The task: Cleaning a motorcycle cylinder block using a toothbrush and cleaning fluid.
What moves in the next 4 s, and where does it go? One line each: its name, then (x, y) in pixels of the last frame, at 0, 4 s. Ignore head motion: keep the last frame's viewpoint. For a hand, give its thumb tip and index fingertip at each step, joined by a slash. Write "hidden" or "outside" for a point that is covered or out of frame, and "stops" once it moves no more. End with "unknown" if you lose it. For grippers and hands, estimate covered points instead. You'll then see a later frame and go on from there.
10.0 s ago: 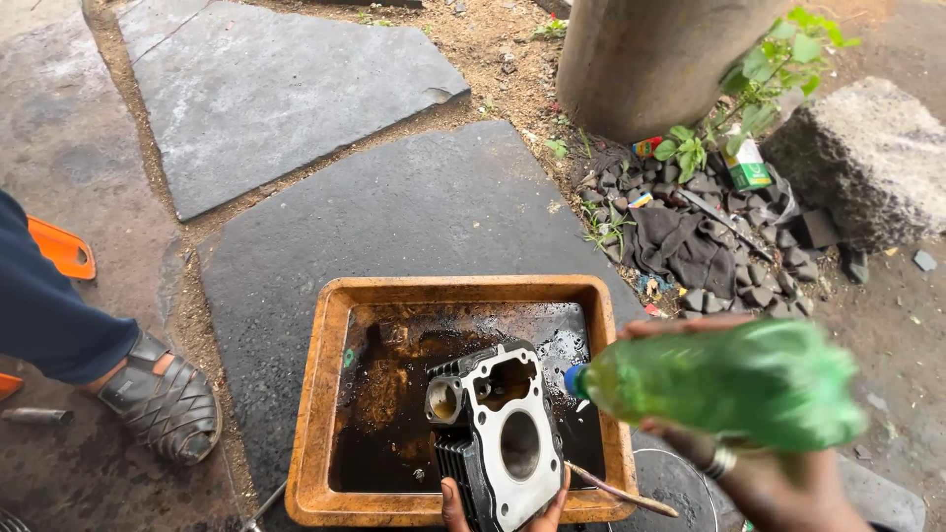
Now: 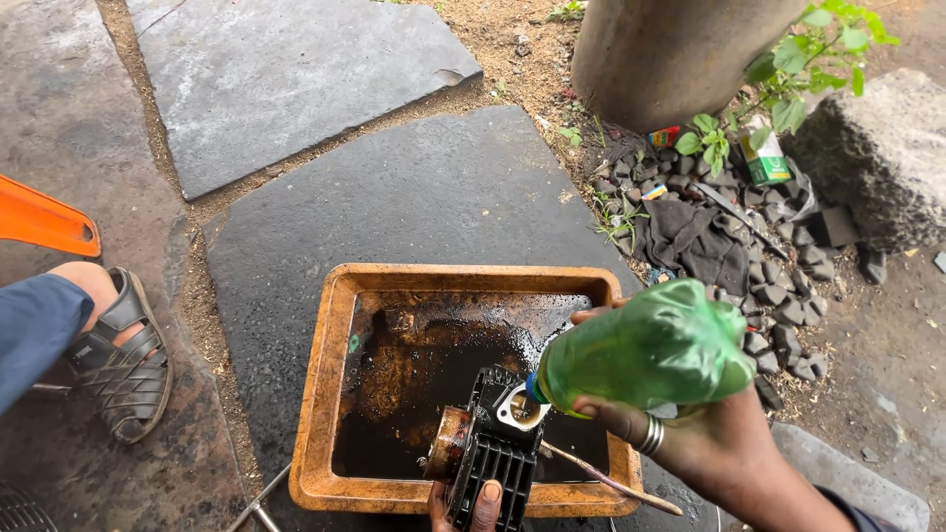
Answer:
green plastic bottle with blue cap: (643, 355) (615, 296)
right hand: (582, 422)/(605, 322) (650, 290)/(595, 262)

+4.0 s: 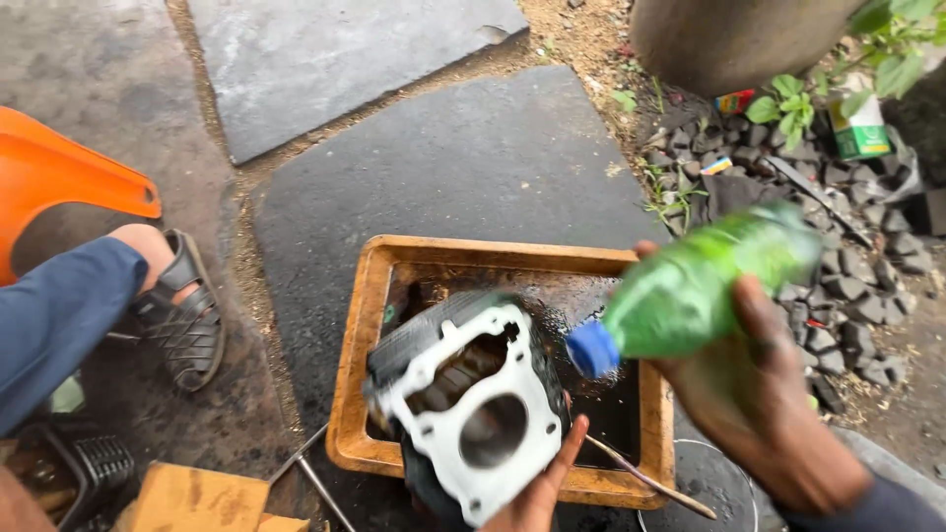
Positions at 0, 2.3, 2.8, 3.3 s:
finned motorcycle cylinder block: (467, 406) hidden (514, 400) (504, 401)
green plastic bottle with blue cap: (698, 288) (650, 409) (672, 413) (642, 422)
right hand: (746, 287)/(674, 247) (723, 342)/(650, 355) (614, 450)/(649, 366) (639, 429)/(635, 375)

